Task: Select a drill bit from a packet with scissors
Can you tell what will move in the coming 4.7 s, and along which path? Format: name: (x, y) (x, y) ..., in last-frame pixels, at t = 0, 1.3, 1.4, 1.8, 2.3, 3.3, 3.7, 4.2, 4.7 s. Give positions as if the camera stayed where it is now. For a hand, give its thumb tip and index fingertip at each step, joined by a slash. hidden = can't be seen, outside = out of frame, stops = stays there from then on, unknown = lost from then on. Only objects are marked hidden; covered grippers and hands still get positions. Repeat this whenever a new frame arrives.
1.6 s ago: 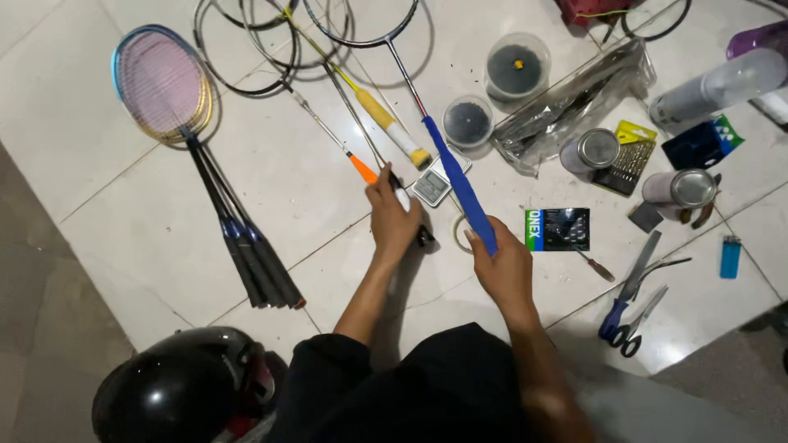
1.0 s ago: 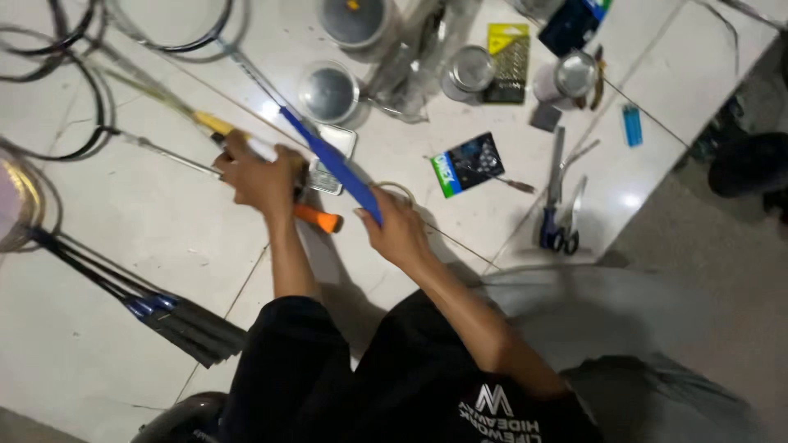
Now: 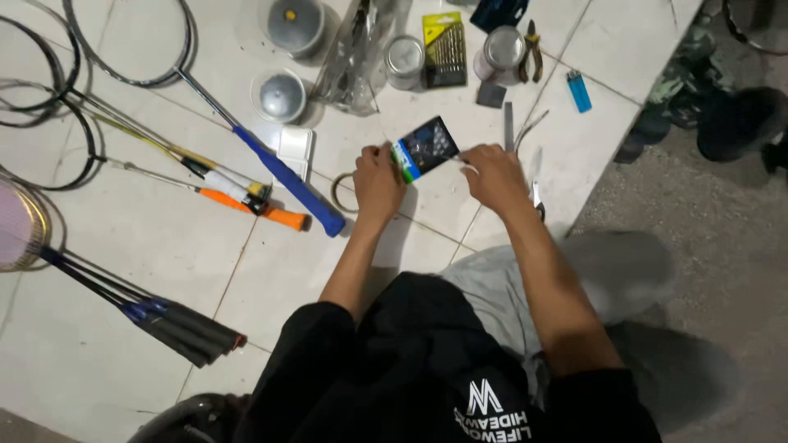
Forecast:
black packet with Yonex lettering: (425, 149) (459, 135) (462, 137) (469, 139) (456, 138) (464, 163) (462, 167) (465, 165) (462, 161)
thin needle tool with brown handle: (465, 162) (475, 184) (478, 185) (484, 188) (488, 188) (477, 185) stops
left hand: (397, 174)/(387, 145) (449, 175)/(435, 145) (450, 179)/(438, 147) (452, 181)/(446, 151) (441, 179)/(435, 163) (453, 201)/(456, 189) (459, 204)/(464, 193) (453, 201)/(456, 193) (443, 193)/(442, 185)
right hand: (465, 170)/(461, 158) (479, 186)/(484, 190) (481, 186)/(484, 195) (492, 182)/(486, 210) (494, 189)/(503, 191) (490, 189)/(498, 201) (492, 185)/(497, 201) (493, 182)/(488, 216) (495, 185)/(481, 203)

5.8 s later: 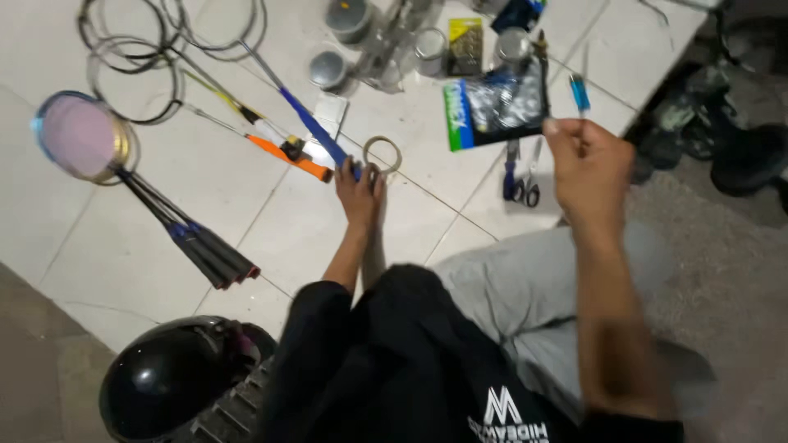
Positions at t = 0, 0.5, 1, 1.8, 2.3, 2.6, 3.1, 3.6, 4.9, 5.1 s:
black packet with Yonex lettering: (496, 107) outside (436, 110) (403, 121) (400, 127) (399, 129) (404, 129) (413, 139) (407, 119) (407, 124)
thin needle tool with brown handle: hidden hidden (527, 108) (415, 142) (422, 140) (421, 143) (430, 144) (463, 119) (417, 135) (417, 133)
left hand: (381, 174)/(372, 167) (290, 153)/(273, 140) (408, 169)/(399, 127) (385, 145)/(400, 125) (381, 151)/(400, 130) (382, 156)/(400, 136) (380, 150)/(398, 137) (382, 148)/(406, 143) (400, 157)/(400, 155) (402, 163)/(403, 157)
right hand: (552, 127)/(550, 128) (638, 27)/(632, 36) (496, 128)/(490, 134) (421, 146)/(426, 149) (426, 143)/(432, 149) (428, 149)/(432, 157) (434, 149)/(434, 170) (453, 135)/(450, 139) (423, 137)/(426, 144) (424, 137)/(426, 143)

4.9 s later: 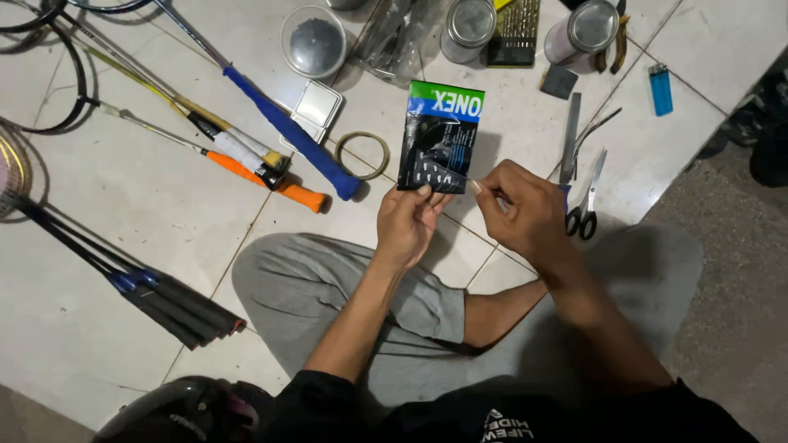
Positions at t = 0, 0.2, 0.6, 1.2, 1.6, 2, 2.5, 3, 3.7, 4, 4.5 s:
black packet with Yonex lettering: (441, 137) (438, 139) (434, 140) (447, 140) (422, 121) (438, 128) (457, 143) (453, 145) (453, 146) (457, 142) (429, 121)
thin needle tool with brown handle: (468, 180) (467, 176) (464, 176) (464, 180) (487, 172) (495, 173) (485, 181) (483, 173) (473, 176) (474, 171) (471, 196)
left hand: (431, 190)/(431, 188) (430, 193)/(432, 186) (430, 191)/(430, 188) (434, 188)/(433, 184) (414, 173)/(416, 166) (444, 182)/(434, 167) (439, 188)/(439, 173) (436, 192)/(440, 186) (445, 196)/(452, 191) (449, 194)/(456, 191) (422, 172)/(423, 161)
right hand: (477, 183)/(482, 195) (478, 182)/(482, 192) (478, 186)/(481, 200) (477, 180)/(465, 211) (505, 177)/(487, 183) (503, 179)/(506, 178) (497, 183)/(502, 185) (495, 181)/(501, 184) (486, 183)/(482, 207) (491, 178)/(480, 210) (492, 194)/(485, 223)

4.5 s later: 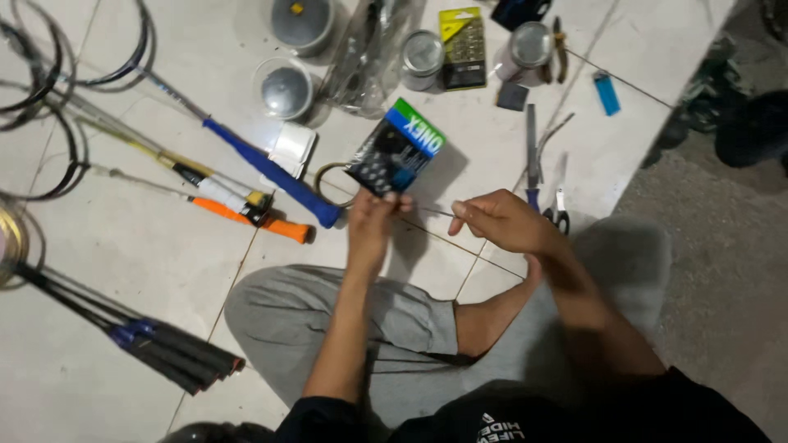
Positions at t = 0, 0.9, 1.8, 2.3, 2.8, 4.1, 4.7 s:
black packet with Yonex lettering: (395, 149) (410, 142) stops
thin needle tool with brown handle: (443, 213) (456, 143) (477, 154) stops
black-handled scissors: (560, 199) (560, 199) (560, 199) (560, 199) (560, 199) hidden (562, 217)
curved black strip: (553, 130) (553, 130) (550, 119) (497, 144) (368, 28) hidden hidden
left hand: (393, 196)/(393, 186) (387, 177)/(357, 150) (369, 160)/(368, 150) (373, 104)/(358, 62) (382, 100)/(335, 50) (371, 90)/(327, 38) (369, 163)/(343, 168)
right hand: (458, 208)/(456, 236) (472, 161)/(471, 150) (538, 138)/(539, 146) (514, 114)/(509, 123) (370, 43)/(366, 44) (427, 29)/outside (534, 201)/(566, 192)

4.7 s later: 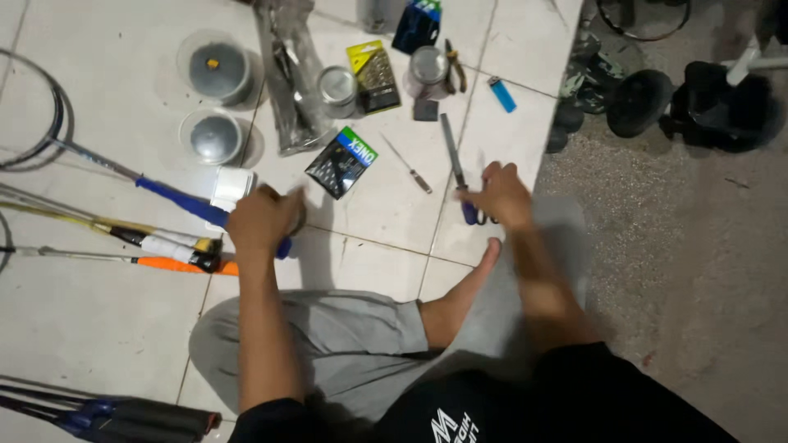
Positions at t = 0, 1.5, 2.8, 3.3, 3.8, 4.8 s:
dark blue-black packet with Yonex logo: (417, 26) (417, 26) (417, 26) (404, 41) outside (274, 177)
black-handled scissors: (485, 203) (484, 131) stops
flat file with blue handle: (458, 170) (482, 82) (473, 92) stops
thin roll of tape: (291, 217) (453, 131) stops
long thin black fiber strand: outside outside outside (505, 24) (524, 23) (346, 175)
left hand: (304, 191)/(281, 200) (491, 134)/(469, 127) outside (401, 53)/(397, 54) (458, 3)/outside (286, 187)/(260, 163)
right hand: (459, 195)/(484, 181) (505, 114)/(499, 110) (510, 50)/(509, 36) (519, 22)/(514, 27) (535, 30)/(539, 27) (349, 159)/(340, 154)

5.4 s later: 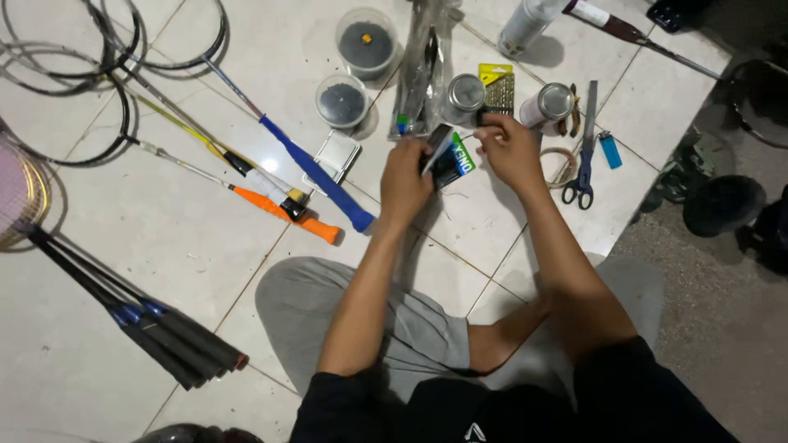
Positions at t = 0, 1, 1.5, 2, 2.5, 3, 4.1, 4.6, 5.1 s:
black packet with Yonex lettering: (453, 162) (453, 162) (453, 162) (453, 162) (504, 207) (502, 209) (465, 259) (484, 256) (564, 185)
dark blue-black packet with Yonex logo: (426, 144) (453, 152) (462, 164) (459, 166) (510, 198) (502, 205) (468, 262) (504, 252) (614, 174)
left hand: (427, 172)/(428, 150) (464, 191)/(454, 165) (452, 179)/(422, 154) (454, 187)/(433, 162) (476, 209)/(493, 187) (484, 203)/(493, 202) (453, 257)/(456, 255) (476, 252)/(499, 214) (388, 150)/(412, 165)
right hand: (479, 132)/(483, 115) (515, 183)/(512, 177) (535, 182)/(534, 177) (549, 183)/(548, 179) (516, 202)/(507, 192) (505, 226)/(500, 207) (471, 282)/(463, 260) (505, 265)/(499, 262) (603, 186)/(598, 181)

